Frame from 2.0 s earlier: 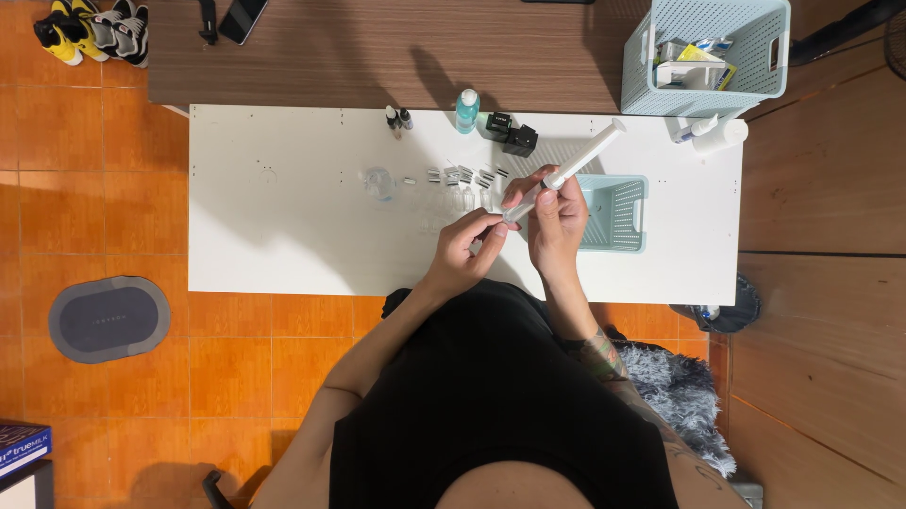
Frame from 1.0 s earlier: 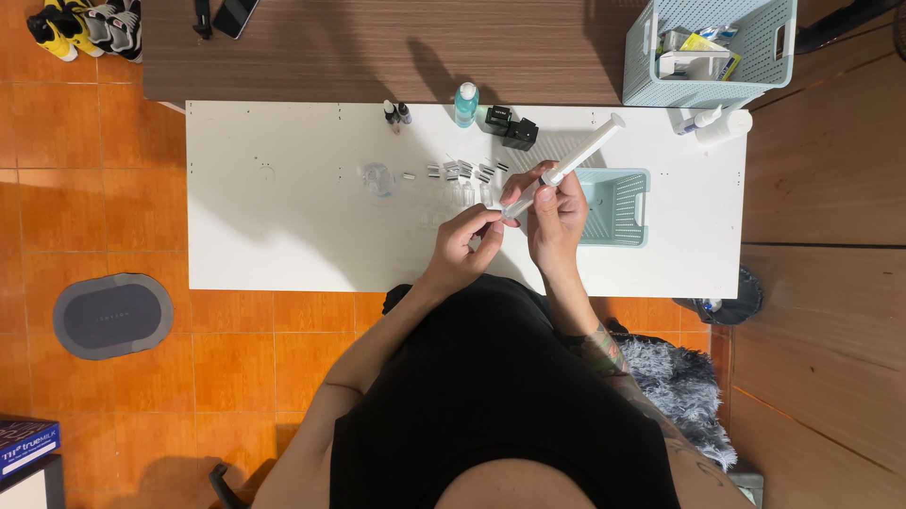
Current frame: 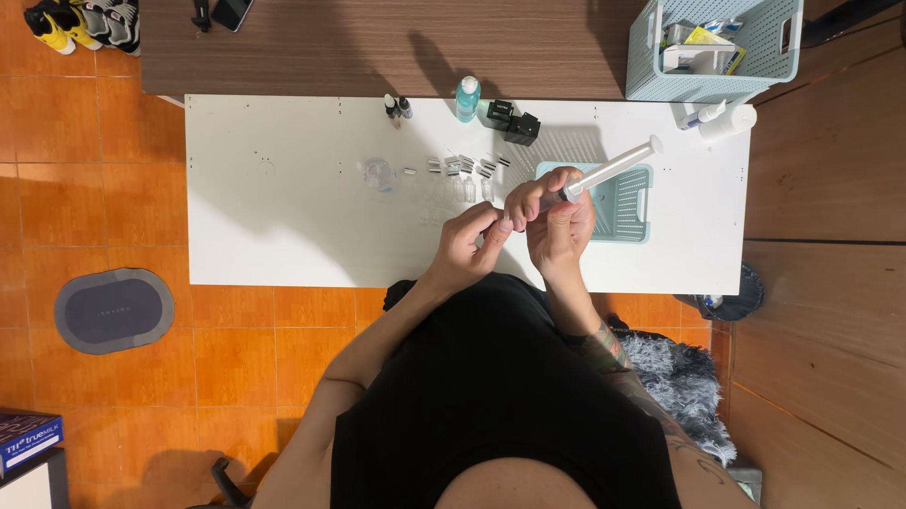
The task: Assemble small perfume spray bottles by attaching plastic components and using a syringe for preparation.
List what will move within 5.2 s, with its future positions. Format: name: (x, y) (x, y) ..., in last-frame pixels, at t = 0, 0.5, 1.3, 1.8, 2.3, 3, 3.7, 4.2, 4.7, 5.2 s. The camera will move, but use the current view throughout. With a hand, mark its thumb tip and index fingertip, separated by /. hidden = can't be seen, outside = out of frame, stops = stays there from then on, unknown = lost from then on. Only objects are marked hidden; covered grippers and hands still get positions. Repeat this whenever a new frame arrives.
clear plastic syringe: (585, 182) (580, 180) (612, 184) (628, 177) (805, 201) (487, 201) (505, 192) (511, 182) stops
left hand: (508, 216)/(511, 230) (508, 216)/(510, 232) (519, 230)/(524, 246) (523, 232)/(529, 251) (503, 233)/(506, 256) (450, 182)/(473, 203) (472, 197)/(476, 172) (466, 193)/(468, 168) (464, 190)/(470, 166) (459, 185)/(471, 171)
right hand: (576, 202)/(552, 189) (575, 200)/(549, 186) (596, 210)/(573, 199) (613, 206)/(591, 191) (765, 208)/(749, 191) (459, 219)/(462, 217) (474, 209)/(464, 212) (476, 209)/(464, 191) stops

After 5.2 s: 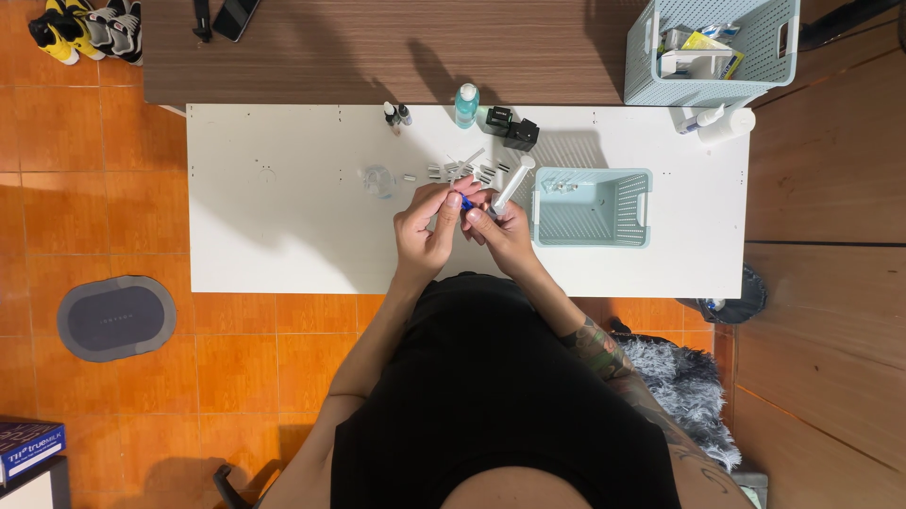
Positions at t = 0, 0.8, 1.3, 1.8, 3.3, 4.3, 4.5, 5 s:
clear plastic syringe: (510, 188) (509, 176) (490, 177) (559, 169) (588, 200) (570, 245) (563, 248) (551, 243)
thin tube with blue connector: (466, 204) (471, 202) (457, 200) hidden hidden (401, 250) stops
left hand: (457, 193)/(469, 179) (467, 200)/(483, 183) (450, 191)/(467, 187) (411, 233)/(416, 235) (421, 253)/(420, 243) (451, 267)/(450, 258) (453, 268)/(452, 259) (436, 245)/(432, 236)
right hand: (471, 212)/(465, 202) (476, 201)/(475, 204) (465, 209)/(463, 195) (540, 179)/(523, 176) (594, 204)/(568, 196) (557, 241)/(561, 226) (550, 255)/(554, 230) (576, 248)/(543, 221)

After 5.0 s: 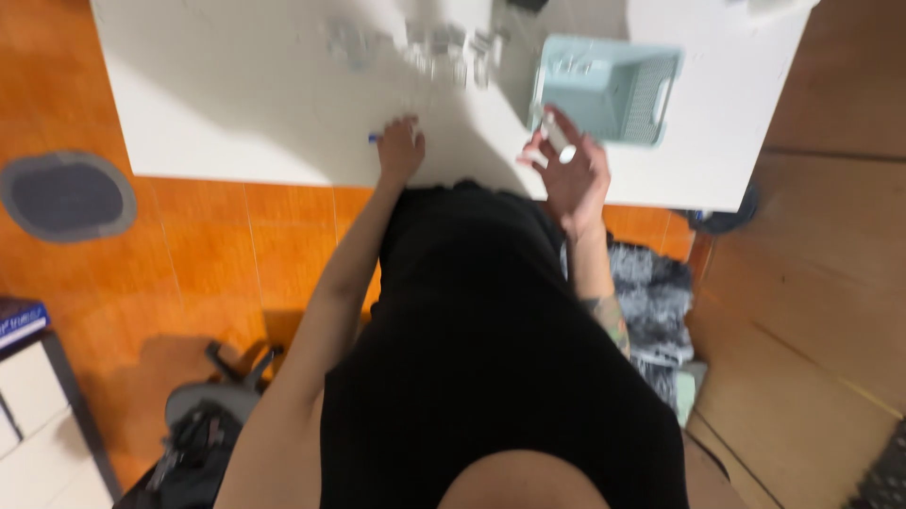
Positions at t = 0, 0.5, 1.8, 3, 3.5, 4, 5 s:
clear plastic syringe: (556, 136) (547, 124) (541, 111) (537, 110) (524, 115) stops
small clear glass bottle: hidden hidden (446, 110) (436, 131) stops
left hand: (420, 133)/(416, 122) (437, 108)/(426, 92) (459, 110)/(443, 113) (473, 236)/(481, 211) (438, 408)/(473, 401) (463, 409)/(493, 419) (415, 401)/(452, 405)
right hand: (586, 144)/(549, 108) (583, 136)/(542, 102) (576, 126)/(536, 93) (571, 125)/(533, 95) (550, 128)/(519, 99) (552, 133)/(523, 103) (553, 135)/(524, 106)

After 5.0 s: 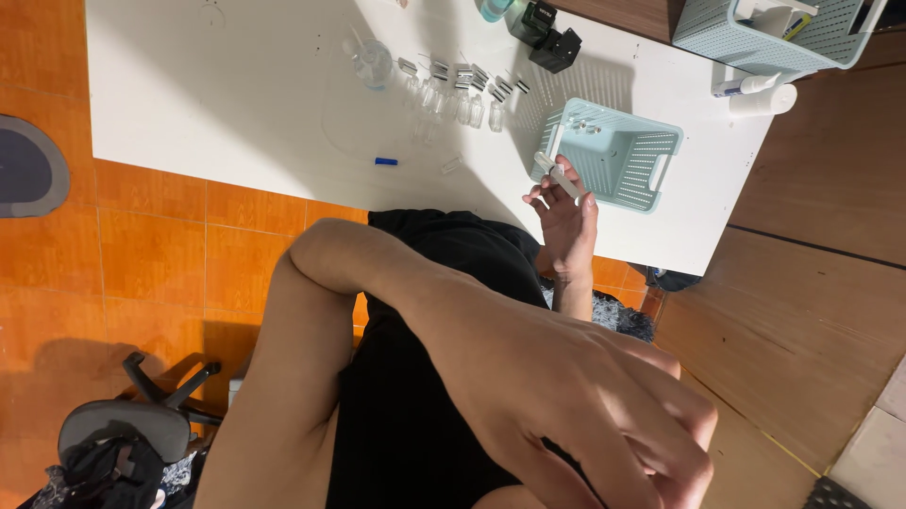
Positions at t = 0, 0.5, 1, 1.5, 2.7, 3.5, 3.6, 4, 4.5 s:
left hand: outside/(591, 507) outside outside/(541, 483) outside/(508, 501) outside (521, 325)/(554, 350) (508, 300)/(540, 313) (462, 203)/(480, 195) (343, 233)/(343, 236)

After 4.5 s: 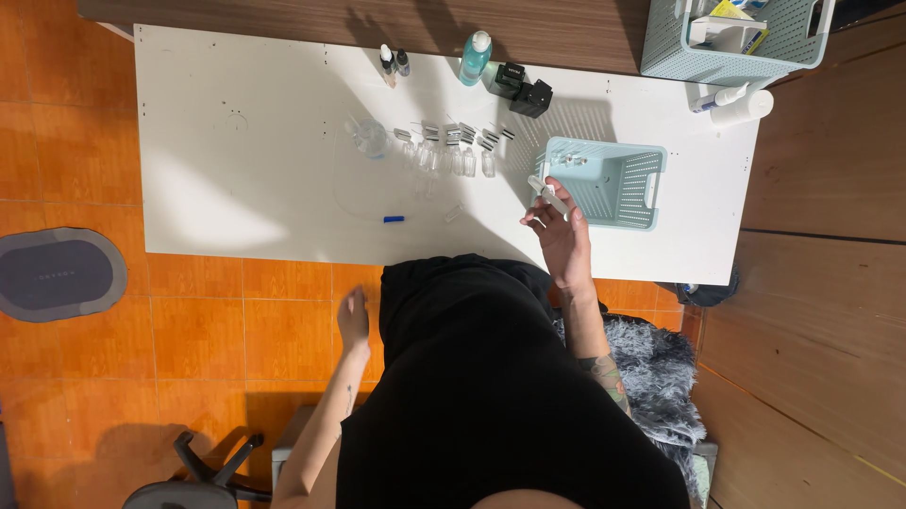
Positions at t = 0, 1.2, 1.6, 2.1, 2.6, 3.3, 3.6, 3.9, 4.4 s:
clear plastic syringe: (551, 197) (560, 196) (568, 200) (562, 198) (561, 204) (550, 209) (569, 211) (594, 214) (601, 222)
small clear glass bottle: (453, 213) (453, 213) (453, 213) (453, 213) (453, 213) (468, 201) (476, 194) (497, 183) (502, 195)
left hand: (363, 290)/(364, 292) (427, 247)/(424, 229) (430, 268)/(432, 266) (426, 281)/(424, 275) (413, 212)/(413, 209) (461, 220)/(451, 194) (490, 203)/(480, 190) (511, 196)/(498, 175) (516, 209)/(502, 183)
right hand: (581, 212)/(548, 183) (591, 215)/(555, 178) (601, 220)/(566, 184) (595, 218)/(558, 181) (591, 222)/(554, 185) (594, 225)/(545, 192) (638, 233)/(565, 189) (690, 241)/(582, 189) (716, 252)/(587, 198)

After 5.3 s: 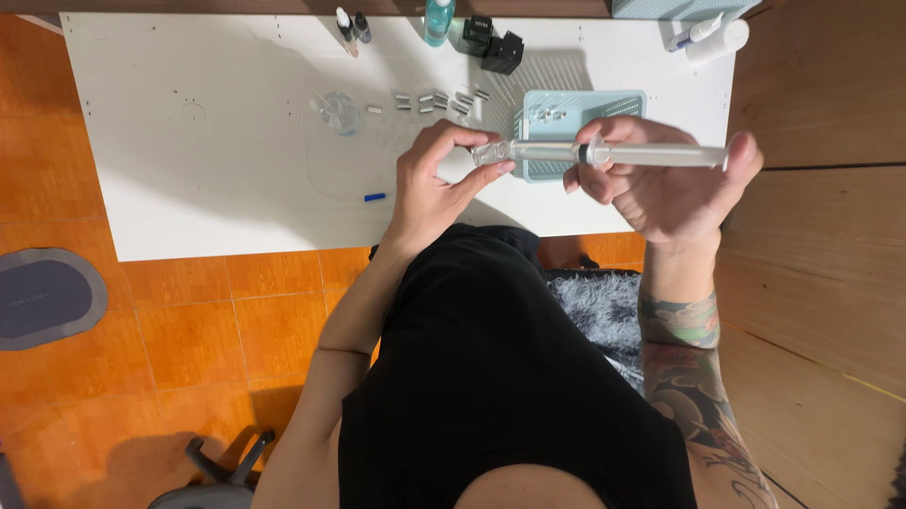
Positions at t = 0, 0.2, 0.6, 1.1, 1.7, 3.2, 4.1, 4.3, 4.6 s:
clear plastic syringe: (612, 154) (616, 148) (617, 146) (611, 146) (609, 143) (598, 147) (379, 89) (345, 99) (345, 98)
small clear glass bottle: (490, 153) (492, 151) (492, 154) (495, 153) (494, 154) (495, 155) (493, 194) (483, 191) (478, 179)
left hand: (509, 163)/(487, 144) (510, 161)/(489, 140) (509, 163)/(489, 145) (511, 163)/(490, 146) (510, 162)/(489, 146) (512, 164)/(491, 147) (514, 204)/(496, 185) (508, 201)/(488, 183) (502, 189)/(485, 171)
right hand: (746, 136)/(584, 141) (752, 126)/(585, 137) (752, 120)/(592, 127) (737, 119)/(594, 129) (733, 117)/(597, 130) (709, 117)/(598, 132) (397, 73)/(369, 84) (360, 80)/(336, 94) (353, 84)/(333, 97)

